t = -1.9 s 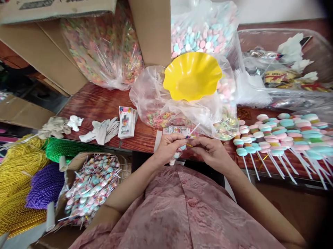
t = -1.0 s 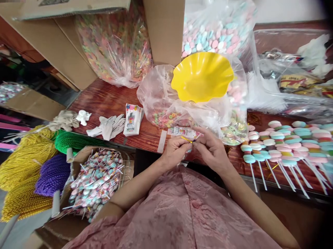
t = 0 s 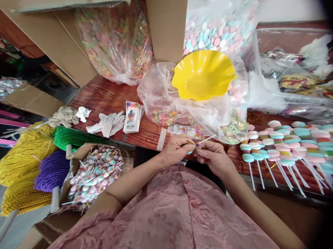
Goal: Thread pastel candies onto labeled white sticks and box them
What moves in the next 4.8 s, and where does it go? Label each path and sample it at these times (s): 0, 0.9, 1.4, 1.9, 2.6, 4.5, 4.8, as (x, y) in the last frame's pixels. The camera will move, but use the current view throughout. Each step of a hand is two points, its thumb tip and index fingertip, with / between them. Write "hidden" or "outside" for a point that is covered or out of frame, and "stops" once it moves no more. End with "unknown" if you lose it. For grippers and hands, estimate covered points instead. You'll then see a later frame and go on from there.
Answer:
wrapped pastel candy skewer: (189, 151) (177, 173) (198, 142) (182, 139) hidden hidden hidden
pastel candy skewer with pink and yellow middle: hidden hidden hidden hidden hidden (237, 153) (219, 154)
clear printed candy wrapper: (184, 131) (184, 131) (184, 131) (184, 131) (184, 131) (192, 135) (191, 134)
left hand: (198, 146)/(196, 153) (197, 186)/(192, 180) (203, 169)/(201, 171) (190, 143)/(193, 138) (141, 156)/(144, 152) (180, 139)/(183, 140) (180, 137)/(179, 142)
right hand: (197, 150)/(198, 152) (199, 177)/(197, 181) (202, 138)/(202, 144) (187, 133)/(189, 137) (178, 160)/(174, 163) (259, 160)/(259, 171) (234, 161)/(231, 168)

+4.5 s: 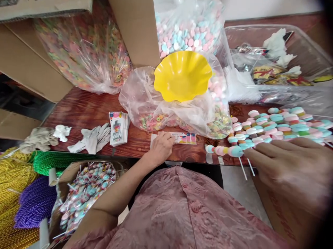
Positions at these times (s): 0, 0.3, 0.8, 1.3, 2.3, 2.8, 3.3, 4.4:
pastel candy skewer with pink and yellow middle: (225, 150) (209, 153) (211, 138) (196, 144) (193, 144) (186, 148) (188, 149) (188, 152)
clear printed candy wrapper: (181, 138) (179, 138) (180, 136) (179, 137) (178, 140) (177, 146) (180, 151) (180, 154)
left hand: (171, 143)/(174, 143) (171, 141)/(171, 145) (172, 140)/(170, 143) (172, 140)/(170, 144) (174, 142)/(176, 141) (176, 145)/(177, 146) (184, 158)/(180, 152) (184, 155)/(181, 153)
right hand: (244, 155)/(247, 165) (223, 158)/(222, 165) (236, 148)/(232, 147) (220, 151)/(216, 151) (212, 150)/(210, 150) (204, 154)/(199, 153) (212, 152)/(204, 152) (209, 156)/(205, 158)

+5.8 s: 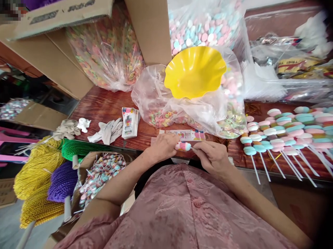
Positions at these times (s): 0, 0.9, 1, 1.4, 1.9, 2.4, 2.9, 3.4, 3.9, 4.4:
pastel candy skewer with pink and yellow middle: (183, 147) (184, 150) (183, 149) (188, 143) (181, 139) (189, 145) (190, 153) (177, 169) (175, 157) (189, 156)
clear printed candy wrapper: (179, 146) (184, 150) (183, 149) (188, 143) (181, 139) (189, 145) (190, 153) (177, 169) (175, 157) hidden
left hand: (174, 146)/(177, 144) (182, 148)/(180, 147) (183, 148)/(180, 147) (192, 148)/(191, 145) (184, 128)/(182, 134) (188, 136)/(192, 136) (197, 141)/(197, 143) (195, 159)/(192, 164) (183, 154)/(180, 159) (186, 157)/(182, 163)
right hand: (196, 150)/(193, 153) (191, 152)/(188, 155) (191, 151)/(186, 154) (205, 141)/(200, 144) (196, 130)/(194, 122) (196, 137)/(193, 137) (200, 135)/(198, 131) (196, 152)/(192, 156) (187, 152)/(181, 149) (202, 156)/(199, 156)

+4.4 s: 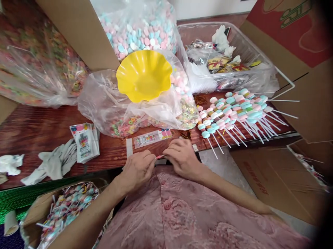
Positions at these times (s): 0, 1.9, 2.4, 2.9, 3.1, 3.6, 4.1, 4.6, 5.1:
pastel candy skewer with pink and yellow middle: (158, 158) (147, 147) (154, 146) (154, 151) (152, 160) (146, 179) (139, 151) (145, 129) (123, 168)
clear printed candy wrapper: hidden (148, 146) (155, 144) (155, 149) (152, 160) (146, 179) (139, 151) (145, 129) hidden
gold twist tie: hidden (144, 136) (151, 140) (153, 141) (156, 145) hidden hidden hidden hidden
left hand: (154, 161)/(154, 167) (149, 139)/(151, 144) (155, 143)/(156, 148) (159, 144)/(157, 151) (162, 152)/(157, 156) (163, 180)/(161, 176) (150, 156)/(148, 155) (136, 127)/(139, 115) (120, 175)/(127, 170)

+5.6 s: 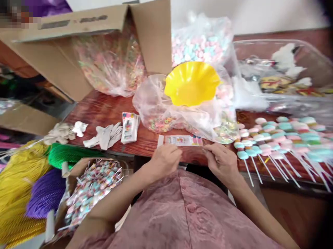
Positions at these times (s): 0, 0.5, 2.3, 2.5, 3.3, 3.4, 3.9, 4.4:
pastel candy skewer with blue base: hidden hidden (227, 157) (223, 155) (215, 143) (213, 142) (197, 147) (190, 147)
clear printed candy wrapper: (182, 140) (192, 142) (184, 145) (183, 142) (180, 142) stops
left hand: (176, 157)/(177, 156) (185, 143)/(186, 144) (174, 142)/(175, 143) (175, 142)/(176, 144) (175, 141)/(172, 144) (176, 141)/(171, 144) (177, 142)/(171, 144) (177, 143)/(173, 147)
right hand: (206, 151)/(202, 151) (276, 169)/(270, 167) (260, 162)/(258, 170) (246, 159)/(241, 162) unknown

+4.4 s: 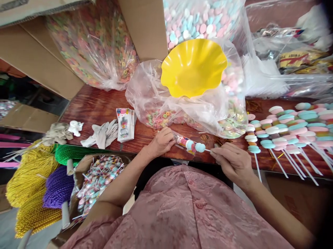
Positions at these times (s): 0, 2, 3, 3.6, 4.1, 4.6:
pastel candy skewer with blue base: (190, 145) (192, 148) (183, 138) (182, 143) (183, 140) (182, 144)
clear printed candy wrapper: (178, 139) (182, 146) (176, 138) (181, 143) (176, 140) (180, 143)
left hand: (177, 140)/(172, 144) (196, 161)/(192, 149) (181, 144)/(176, 143) (187, 150)/(186, 144) (173, 145)/(175, 143) (173, 144)/(175, 142)
right hand: (214, 155)/(210, 156) (223, 156)/(216, 159) (203, 141)/(200, 145) (195, 145)/(194, 150) (202, 142)/(200, 147) (195, 146)/(198, 155)

